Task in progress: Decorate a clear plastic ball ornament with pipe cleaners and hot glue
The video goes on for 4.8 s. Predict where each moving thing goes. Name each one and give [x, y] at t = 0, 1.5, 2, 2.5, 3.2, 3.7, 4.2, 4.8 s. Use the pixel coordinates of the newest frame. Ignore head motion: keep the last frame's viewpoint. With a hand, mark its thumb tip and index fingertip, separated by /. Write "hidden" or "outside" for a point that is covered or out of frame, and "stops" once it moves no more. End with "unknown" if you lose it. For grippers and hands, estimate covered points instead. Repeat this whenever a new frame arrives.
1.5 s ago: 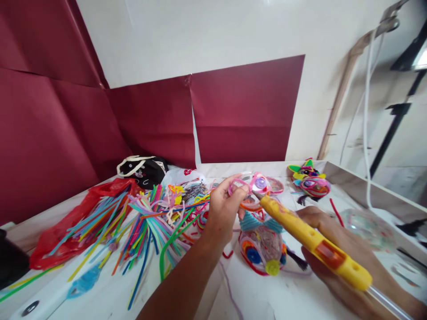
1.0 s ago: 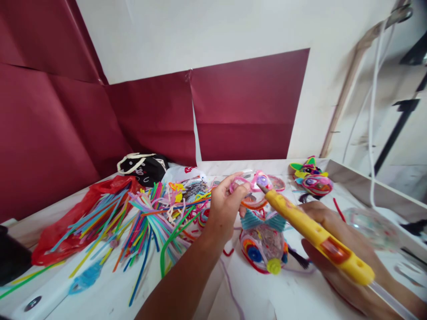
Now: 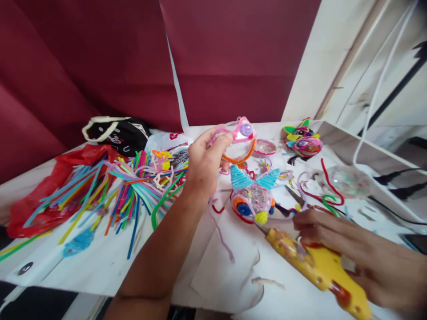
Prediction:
clear plastic ball with pink and orange pipe cleaners: [236, 141] [255, 152] [256, 152] [260, 154] [261, 155] [265, 156] [268, 159] [276, 164]
yellow hot glue gun: [319, 268] [291, 255] stops
left hand: [232, 133]/[233, 128] [254, 155]/[244, 135] [255, 154]/[246, 136] [241, 142]/[250, 151] [242, 143]/[251, 151] [246, 147]/[249, 153] [247, 147]/[253, 153] [253, 149]/[253, 160]
right hand: [325, 258]/[296, 249] [262, 155]/[277, 126] [265, 154]/[278, 127] [266, 156]/[280, 127] [271, 160]/[285, 125] [276, 162]/[288, 122] [288, 158]/[284, 121] [300, 167]/[291, 119]

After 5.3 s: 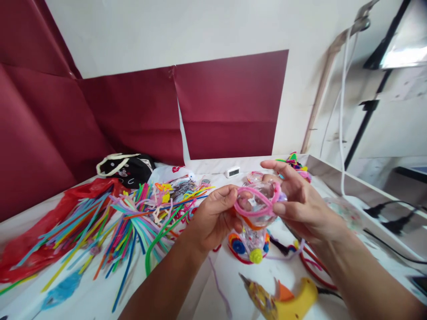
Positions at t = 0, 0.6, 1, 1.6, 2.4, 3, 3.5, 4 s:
clear plastic ball with pink and orange pipe cleaners: [258, 204] [256, 200] [257, 200] [257, 199] [258, 195] stops
left hand: [240, 192]/[243, 199] [241, 188]/[239, 186] [241, 190]/[248, 183] [242, 197]/[249, 181] [247, 197]/[251, 179] [245, 192]/[247, 177] stops
right hand: [271, 207]/[265, 166] [270, 203]/[264, 166] [272, 201]/[265, 165] [272, 199]/[267, 165] [271, 196]/[268, 163] [265, 192]/[266, 163] stops

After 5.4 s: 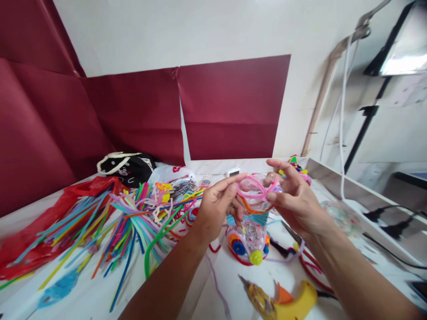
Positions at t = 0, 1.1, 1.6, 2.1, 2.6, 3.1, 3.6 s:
clear plastic ball with pink and orange pipe cleaners: [258, 192] [257, 209] [265, 221] [267, 220] [266, 219] [264, 217] [264, 216]
left hand: [240, 186]/[245, 175] [245, 198]/[244, 201] [252, 216]/[253, 220] [255, 216]/[255, 216] [255, 216]/[266, 199] [254, 212]/[260, 202] [252, 212]/[260, 201]
right hand: [266, 194]/[270, 164] [273, 212]/[260, 171] [284, 228]/[257, 177] [287, 227]/[258, 175] [284, 224]/[255, 177] [281, 219]/[256, 177] [282, 216]/[256, 176]

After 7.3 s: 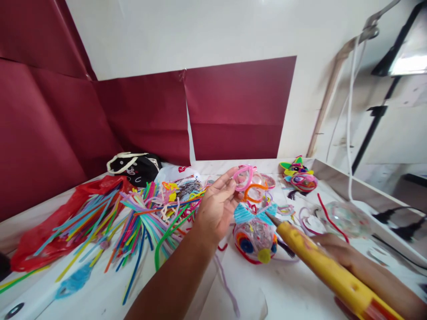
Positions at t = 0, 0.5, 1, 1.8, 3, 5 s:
yellow hot glue gun: [330, 272] [309, 261] [291, 252] [284, 250] [285, 251] hidden
left hand: [236, 183]/[236, 167] [240, 184]/[239, 168] [240, 183]/[240, 169] [241, 183]/[241, 170] [244, 185]/[242, 171] [250, 187]/[247, 174]

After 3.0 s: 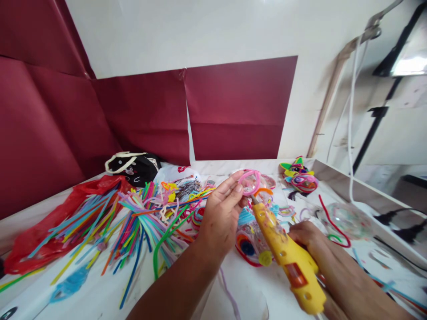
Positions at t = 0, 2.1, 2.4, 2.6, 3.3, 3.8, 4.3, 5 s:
clear plastic ball with pink and orange pipe cleaners: [253, 188] [254, 190] [259, 191] [264, 193] [278, 200] [281, 197] [283, 194] [281, 200]
yellow hot glue gun: [288, 254] hidden [304, 318] stops
left hand: [245, 185]/[244, 171] [252, 188]/[249, 175] [255, 191]/[252, 176] [260, 194]/[260, 179] [270, 206]/[271, 184] [271, 203]/[264, 199] [270, 197]/[266, 207] [268, 192]/[263, 204]

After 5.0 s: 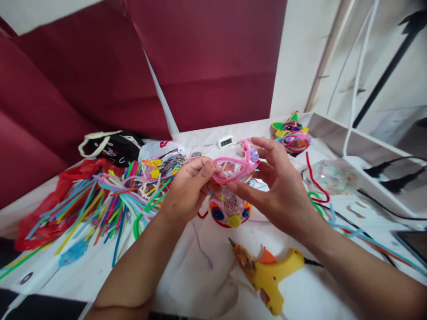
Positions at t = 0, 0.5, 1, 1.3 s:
clear plastic ball with pink and orange pipe cleaners: [236, 168] [181, 135] [162, 128] [183, 136]
left hand: [217, 161]/[217, 175] [153, 137]/[161, 146] [137, 132]/[142, 131] [161, 138]/[170, 137]
right hand: [227, 185]/[248, 142] [295, 132]/[310, 100] unknown

